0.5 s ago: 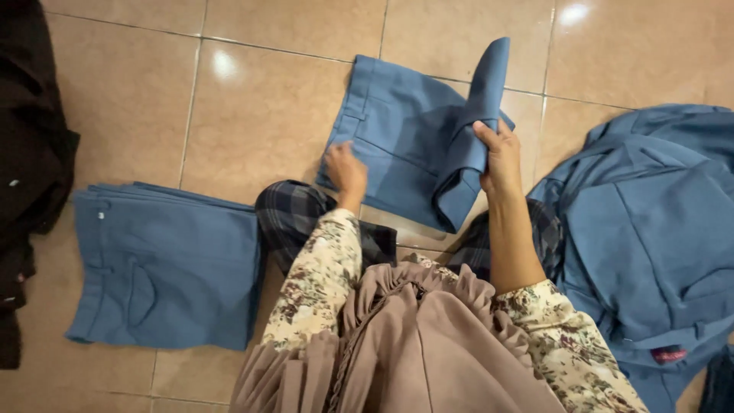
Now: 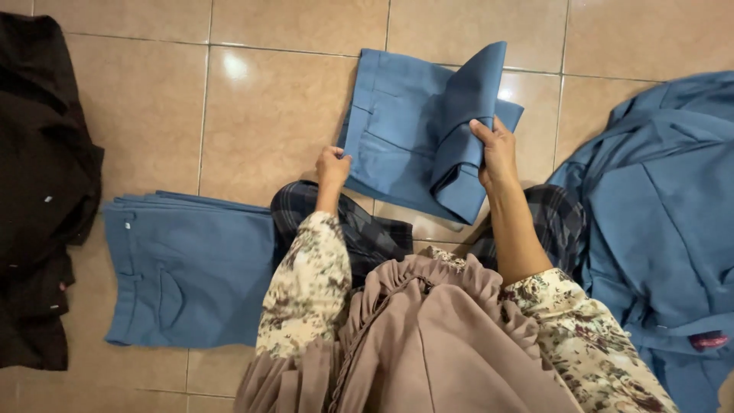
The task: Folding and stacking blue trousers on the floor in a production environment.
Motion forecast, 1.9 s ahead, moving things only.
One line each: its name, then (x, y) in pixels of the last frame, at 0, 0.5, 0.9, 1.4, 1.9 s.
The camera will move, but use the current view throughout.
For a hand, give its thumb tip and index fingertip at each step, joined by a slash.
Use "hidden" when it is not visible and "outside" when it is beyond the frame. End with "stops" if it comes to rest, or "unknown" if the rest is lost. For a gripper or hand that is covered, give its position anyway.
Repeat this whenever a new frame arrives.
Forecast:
blue trousers: (427, 134) (420, 135) (416, 136) (408, 137) (404, 140)
left hand: (348, 157)/(341, 154) (336, 162)/(323, 156) (347, 154)/(333, 158) (331, 162)/(313, 155) (350, 158)/(335, 157)
right hand: (477, 124)/(485, 108) (390, 138)/(400, 118) (404, 168)/(405, 149) (419, 202)/(433, 174) (410, 220)/(428, 176)

